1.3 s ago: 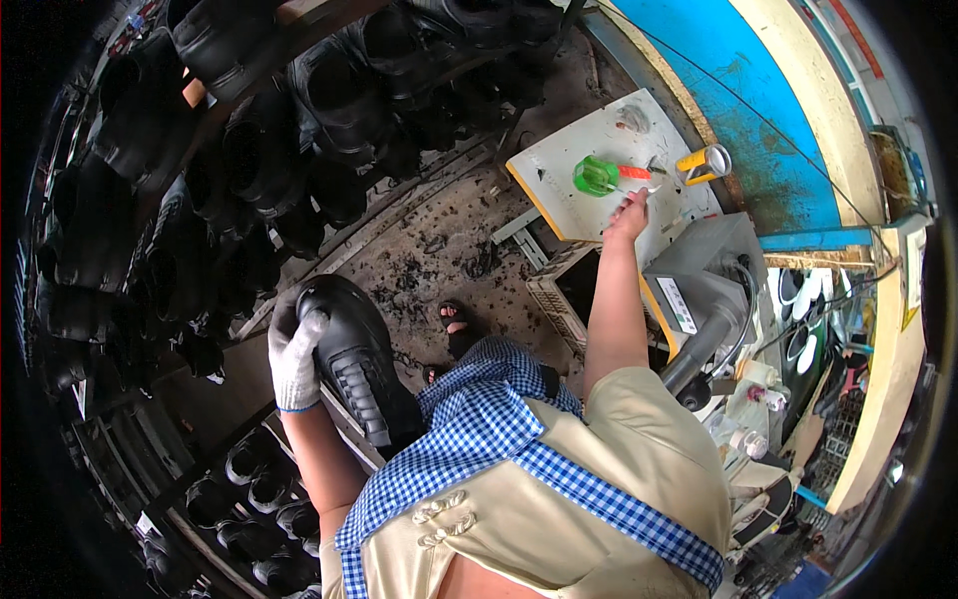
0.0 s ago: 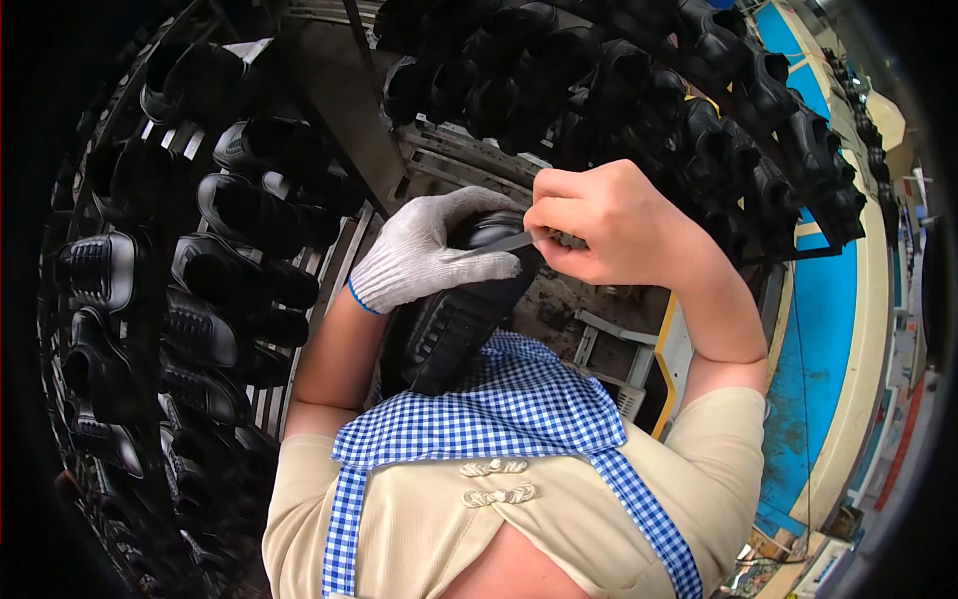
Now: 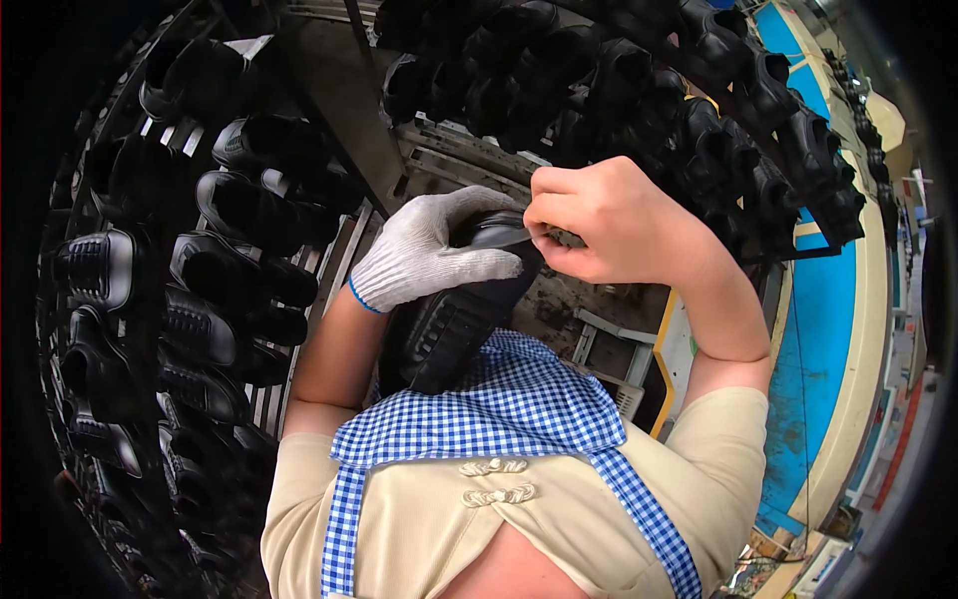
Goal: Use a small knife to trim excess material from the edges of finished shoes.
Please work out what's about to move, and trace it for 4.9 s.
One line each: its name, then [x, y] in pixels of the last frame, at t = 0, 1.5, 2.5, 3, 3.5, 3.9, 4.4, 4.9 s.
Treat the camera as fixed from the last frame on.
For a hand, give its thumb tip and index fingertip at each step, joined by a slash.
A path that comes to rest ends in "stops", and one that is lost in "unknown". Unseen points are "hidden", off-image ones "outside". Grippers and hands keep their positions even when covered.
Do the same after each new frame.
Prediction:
black leather shoe: [461, 304] [462, 325] [459, 326] [468, 323] [485, 336] [501, 324] [427, 249] [516, 298]
small knife with yellow handle: [527, 240] [576, 229] [575, 242] [570, 229] [569, 235] [572, 253] [588, 263] [603, 273]
left hand: [517, 270]/[504, 206] [531, 285]/[519, 228] [528, 288]/[516, 235] [529, 288]/[522, 233] [526, 301]/[530, 247] [517, 286]/[517, 235] [369, 183]/[377, 149] [415, 280]/[436, 279]
right hand: [555, 234]/[549, 226] [561, 259]/[567, 246] [562, 264]/[567, 254] [567, 259]/[570, 251] [569, 272]/[570, 263] [566, 274]/[565, 263] [531, 320]/[539, 254] [545, 323]/[565, 254]

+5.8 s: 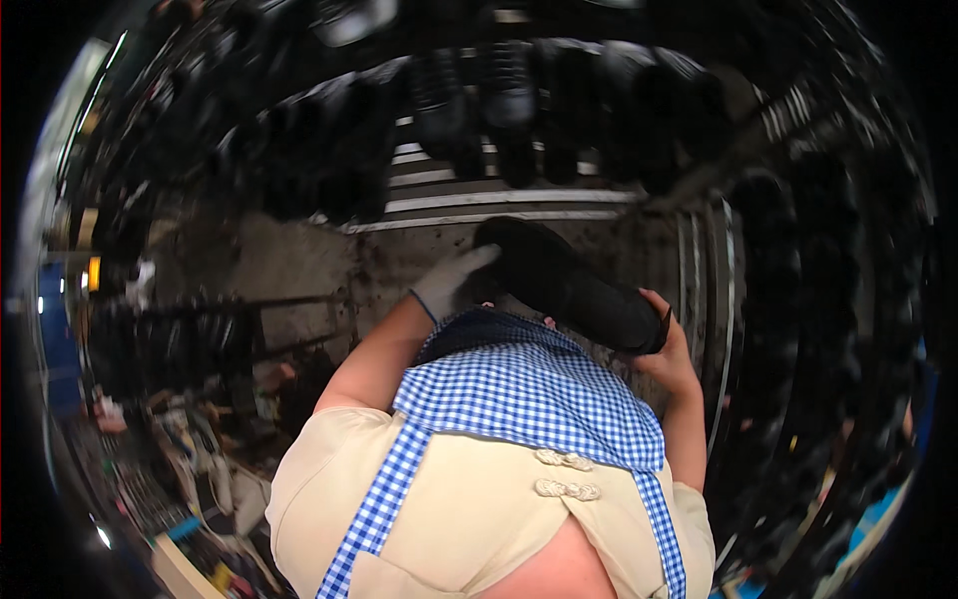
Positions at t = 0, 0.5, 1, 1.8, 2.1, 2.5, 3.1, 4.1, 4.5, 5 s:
black leather shoe: [569, 288] [406, 219] [423, 181] stops
black leather shoe: hidden hidden hidden [490, 214] [528, 241] [552, 268] [577, 290] [594, 276] [609, 270] [564, 247]
small knife with yellow handle: [665, 325] hidden hidden [585, 264] [597, 281] [594, 322] [594, 323] [651, 299] [665, 297] [682, 294]
left hand: [490, 254]/[498, 245] [441, 236]/[456, 237] [428, 187]/[414, 174] [497, 212]/[524, 220] [528, 253]/[546, 248] [560, 293]/[562, 272] [565, 286]/[562, 268] [595, 309]/[599, 289] [555, 295]/[577, 263] [544, 195]/[542, 137]
right hand: [619, 359]/[634, 293] [453, 279]/[458, 231] [486, 260]/[494, 259] [539, 275]/[566, 212] [554, 302]/[582, 229] [599, 304]/[594, 282] [607, 298]/[609, 283] [644, 314]/[630, 297] [653, 339]/[622, 326] [648, 289]/[648, 281]

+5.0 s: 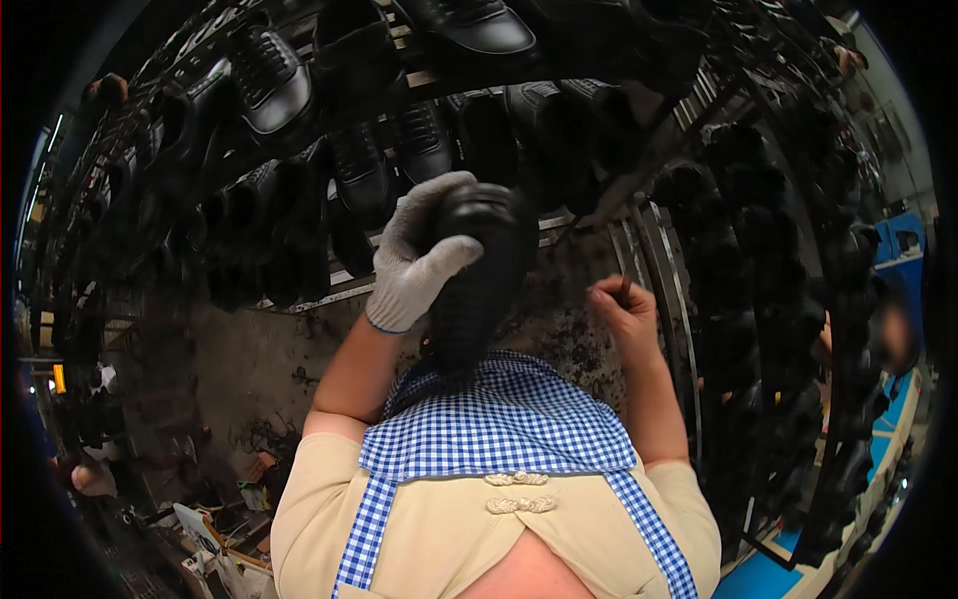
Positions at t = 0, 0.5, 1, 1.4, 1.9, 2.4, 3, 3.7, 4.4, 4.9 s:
black leather shoe: [476, 277] [509, 343] [519, 344] [475, 290] [479, 315] [401, 254] [401, 236] stops
black leather shoe: [447, 214] [447, 214] [447, 214] [447, 214] [447, 214] [447, 214] [459, 216] [584, 250] [603, 281] [577, 282]
small knife with yellow handle: [623, 294] [568, 321] [586, 299] [583, 309] [556, 308] [536, 307] [560, 318] [607, 314] [618, 292] [614, 307]
left hand: [465, 236]/[454, 182] [520, 317]/[516, 248] [521, 338]/[526, 280] [433, 252]/[437, 217] [415, 343]/[412, 329] [406, 277]/[414, 274] [466, 239]/[450, 229] [535, 306]/[544, 284] [544, 314]/[547, 300] [547, 320]/[552, 276]
right hand: [589, 298]/[587, 291] [575, 298]/[563, 286] [566, 319]/[570, 307] [555, 333]/[562, 321] [548, 340]/[559, 285] [511, 317]/[512, 295] [535, 316]/[535, 309] [570, 306]/[573, 271] [598, 300]/[591, 285] [612, 337]/[572, 326]

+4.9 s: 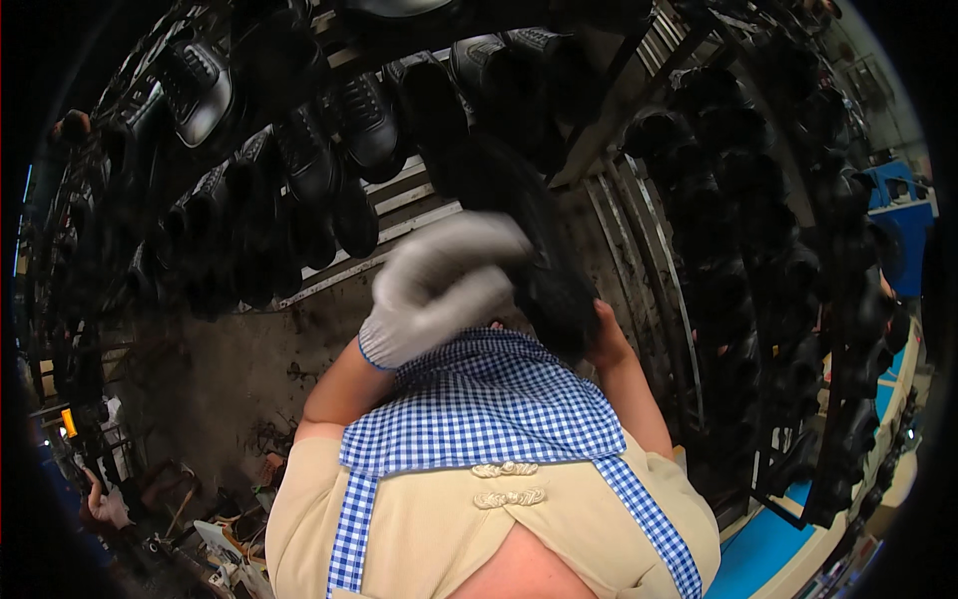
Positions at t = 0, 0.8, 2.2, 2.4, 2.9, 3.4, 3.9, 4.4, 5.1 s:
black leather shoe: [531, 247] [499, 369] [451, 248] [417, 201] hidden hidden hidden hidden hidden
black leather shoe: [449, 174] [449, 174] [449, 174] [449, 174] [434, 165] [569, 229] [572, 217] [569, 227] [652, 200]
small knife with yellow handle: [583, 270] [573, 307] hidden hidden hidden hidden [582, 302] [588, 304] [632, 257]
left hand: [502, 292]/[504, 243] [525, 290]/[529, 219] [415, 243]/[427, 251] [383, 208]/[392, 212] [461, 194]/[449, 174] [537, 244]/[553, 249] [580, 276]/[561, 275] [582, 282]/[566, 276] [596, 237]/[590, 236]
right hand: [590, 300]/[548, 291] [583, 276]/[573, 262] [480, 330]/[482, 276] [422, 260]/[432, 219] [486, 278]/[486, 267] [557, 293]/[584, 237] [610, 288]/[605, 263] [599, 294]/[609, 275] [643, 301]/[645, 253]

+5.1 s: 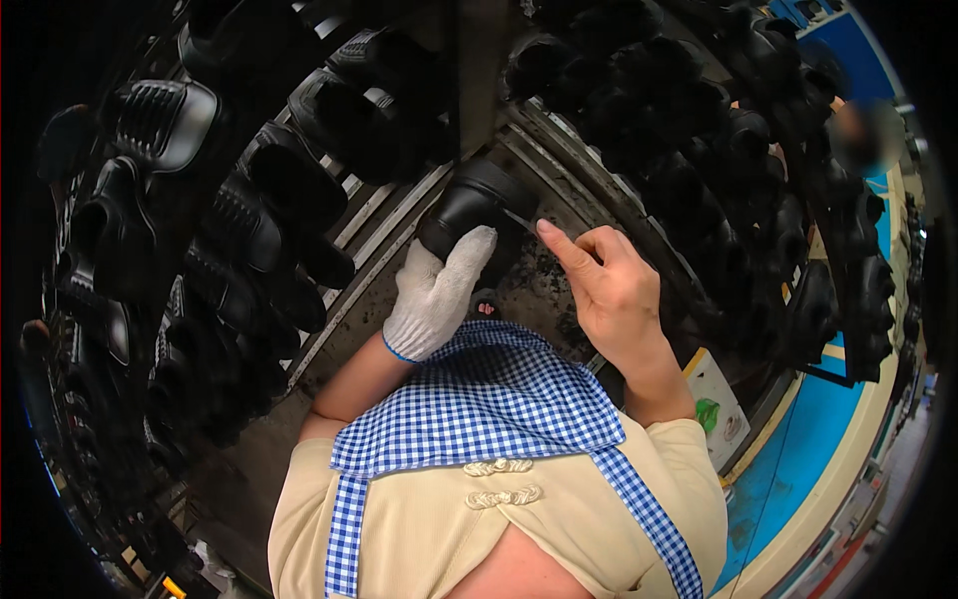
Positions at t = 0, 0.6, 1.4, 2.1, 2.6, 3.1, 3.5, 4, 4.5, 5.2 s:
black leather shoe: [473, 217] [498, 232] [528, 267] [485, 291] [464, 317] [484, 318] [482, 323] [489, 326] [485, 332] [490, 336]
small knife with yellow handle: [536, 231] [576, 236] [573, 258] [571, 279] [546, 295] [564, 311] [565, 309] [566, 316] stops
left hand: [484, 234]/[485, 227] [515, 251]/[512, 234] [508, 274]/[494, 226] [522, 284]/[522, 200] [525, 313]/[526, 233] [531, 321]/[540, 247] [538, 329]/[548, 258] [536, 329]/[545, 259] [535, 337]/[542, 269] [540, 340]/[547, 278]
right hand: [572, 267]/[545, 224] [556, 237]/[558, 203] [593, 302]/[561, 289] [570, 264]/[562, 245] [563, 287]/[562, 269] [570, 299]/[569, 288] [570, 308]/[571, 291] [571, 313]/[571, 299] stops

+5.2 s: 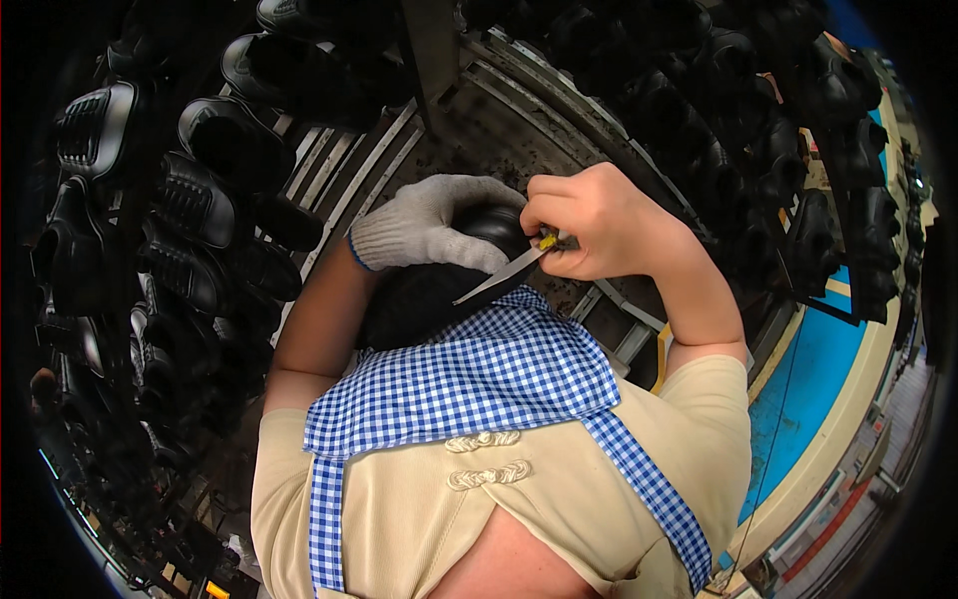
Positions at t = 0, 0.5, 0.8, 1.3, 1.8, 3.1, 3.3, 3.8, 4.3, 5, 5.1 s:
black leather shoe: [446, 279] [447, 282] [450, 278] [460, 274] [465, 273] [567, 230] [584, 224] [576, 227] [565, 219] [582, 221] [585, 221]
small knife with yellow handle: [539, 249] [537, 263] [534, 263] [556, 234] [562, 231] [680, 383] [689, 383] [727, 282] [734, 305] [701, 388] [715, 371]
left hand: [511, 278]/[517, 207] [517, 285]/[521, 213] [516, 279]/[517, 210] [521, 267]/[527, 209] [518, 269]/[529, 210] [606, 206]/[603, 171] [628, 195]/[628, 160] [630, 201]/[628, 158] [619, 190]/[613, 147] [620, 193]/[623, 153] [625, 201]/[628, 158]
right hand: [552, 249]/[547, 233] [557, 256]/[554, 243] [554, 256]/[549, 240] [554, 247]/[553, 231] [555, 245]/[557, 232] [689, 374]/[685, 371] [691, 386]/[687, 382] [717, 259]/[707, 246] [724, 279]/[718, 267] [707, 372]/[704, 373] [719, 357]/[717, 356]

